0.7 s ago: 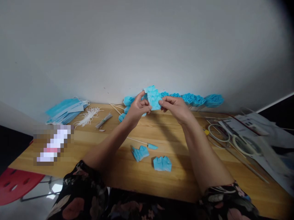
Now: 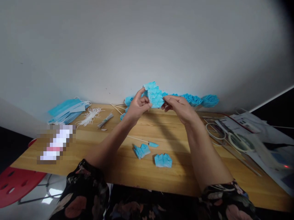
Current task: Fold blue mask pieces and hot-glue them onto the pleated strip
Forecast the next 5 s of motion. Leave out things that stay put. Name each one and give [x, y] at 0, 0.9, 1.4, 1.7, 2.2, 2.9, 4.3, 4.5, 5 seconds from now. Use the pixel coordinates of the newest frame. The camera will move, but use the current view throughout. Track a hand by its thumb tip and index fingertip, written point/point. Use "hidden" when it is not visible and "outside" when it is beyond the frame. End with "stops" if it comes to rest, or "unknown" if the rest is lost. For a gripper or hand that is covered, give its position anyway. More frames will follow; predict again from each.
long pleated blue mask strip: [154, 95] [155, 96] [160, 99] [158, 109] [162, 126] [154, 114] [150, 115] stops
left hand: [154, 105]/[147, 86] [157, 106]/[150, 88] [149, 96]/[155, 101] [148, 100]/[154, 109] [152, 112]/[153, 113] [151, 100]/[152, 102] [144, 100]/[146, 97] [145, 100]/[147, 93] [147, 119]/[145, 121]
right hand: [162, 97]/[161, 105] [162, 98]/[162, 103] [163, 97]/[166, 102] [165, 112]/[168, 117] [175, 139]/[177, 145] [165, 128]/[165, 132] [164, 127]/[163, 130] [165, 125]/[164, 127] [168, 123]/[168, 131]

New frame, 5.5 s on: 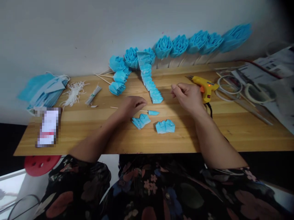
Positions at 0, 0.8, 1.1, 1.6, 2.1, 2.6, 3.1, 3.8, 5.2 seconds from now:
small blue mask piece: [165, 126] [165, 126] [160, 110] [151, 102] [149, 99] [156, 120] [158, 116] [155, 108] [151, 100]
small blue mask piece: hidden hidden hidden hidden hidden [172, 92] [173, 95] [183, 124] [183, 124]
left hand: [145, 105]/[145, 107] [152, 114]/[153, 115] [158, 105]/[157, 108] [153, 99]/[151, 104] [152, 92]/[147, 99] [161, 120]/[158, 118] [161, 115]/[149, 116] [158, 108]/[150, 109] [154, 96]/[150, 98]
right hand: [171, 85]/[172, 96] [170, 121]/[170, 124] [166, 106]/[164, 107] [158, 103]/[157, 106] [160, 104]/[157, 107] [176, 88]/[176, 85] [175, 87]/[172, 88] [158, 107]/[159, 109] [178, 105]/[173, 104]

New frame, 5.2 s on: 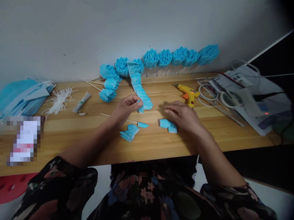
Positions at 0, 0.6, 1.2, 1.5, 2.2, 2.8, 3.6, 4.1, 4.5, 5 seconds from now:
yellow hot glue gun: [189, 94] [189, 94] [189, 94] [189, 94] [189, 94] [190, 93] [205, 86] [185, 103] [181, 107] [175, 102]
small blue mask piece: [141, 106] [144, 109] [150, 107] [149, 108] [149, 106] [140, 98] [140, 96] [139, 96] [139, 95] [143, 98]
left hand: [144, 103]/[140, 104] [150, 112]/[148, 102] [148, 107]/[147, 105] [147, 111]/[143, 113] [146, 108]/[141, 111] [141, 101]/[135, 105] [139, 99]/[134, 104] [138, 98]/[134, 103] [139, 97]/[134, 102] [143, 98]/[138, 102]
right hand: [167, 110]/[163, 109] [148, 108]/[147, 105] [155, 104]/[154, 101] [157, 101]/[152, 101] [161, 100]/[156, 99] [184, 101]/[190, 106] [197, 104]/[202, 96] [179, 114]/[175, 113] [176, 114]/[172, 117] [173, 108]/[170, 112]

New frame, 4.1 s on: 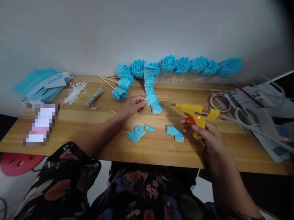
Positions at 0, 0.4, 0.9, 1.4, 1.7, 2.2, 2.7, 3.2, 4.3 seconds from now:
yellow hot glue gun: [198, 115] [192, 118] [187, 112] [182, 112] [180, 112] [177, 114] [177, 113] [181, 112] [190, 111]
small blue mask piece: [151, 99] [150, 98] [154, 102] [154, 102] [153, 102] [153, 102] [156, 105] [156, 105] [157, 107]
left hand: [150, 102]/[145, 105] [150, 101]/[144, 104] [154, 102]/[148, 105] [150, 104]/[147, 106] [151, 103]/[146, 105] [150, 102]/[146, 104] [150, 105]/[150, 107] stops
right hand: [189, 124]/[185, 122] [187, 124]/[180, 126] [184, 118]/[179, 121] [178, 116]/[174, 122] [177, 116]/[173, 122] [173, 118]/[172, 123] [174, 119]/[172, 123] [178, 118]/[175, 122] [185, 116]/[181, 122]

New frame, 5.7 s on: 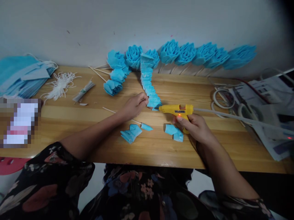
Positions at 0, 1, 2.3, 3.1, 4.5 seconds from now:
yellow hot glue gun: [180, 111] [184, 112] [203, 105] [200, 107] [200, 107]
small blue mask piece: [153, 101] [153, 102] [154, 103] [156, 106] [157, 111]
left hand: [147, 101]/[146, 104] [148, 102]/[146, 104] [148, 104]/[145, 105] [153, 107]/[148, 107] [146, 110]/[153, 109]
right hand: [174, 118]/[175, 123] [178, 118]/[179, 124] [200, 104]/[201, 116] [161, 105]/[161, 107] [163, 109]/[162, 111]

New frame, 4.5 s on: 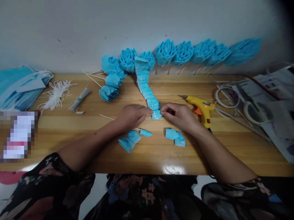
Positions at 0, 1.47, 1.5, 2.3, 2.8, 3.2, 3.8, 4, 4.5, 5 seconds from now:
small blue mask piece: [156, 114] [156, 114] [156, 114] [158, 111] [157, 112] [158, 109] [157, 108] [156, 108] [155, 114] [156, 114]
bundle of grey nose wires: [79, 99] [79, 99] [79, 99] [79, 99] [79, 99] [79, 99] [82, 94] [85, 87] [83, 92] [83, 92]
left hand: [144, 114]/[152, 113] [144, 115]/[152, 114] [144, 115]/[152, 114] [147, 117]/[146, 118] [109, 115]/[107, 117] [59, 125]/[64, 126] [84, 95]/[83, 86] [87, 85]/[80, 73] [144, 113]/[149, 113] [144, 114]/[152, 113]
right hand: [162, 113]/[162, 114] [165, 111]/[155, 112] [165, 111]/[155, 111] [166, 109]/[156, 109] [165, 109]/[155, 111] [164, 109]/[156, 108] [164, 110]/[155, 108] [165, 109]/[155, 108] [165, 111]/[154, 113] [167, 108]/[157, 109]

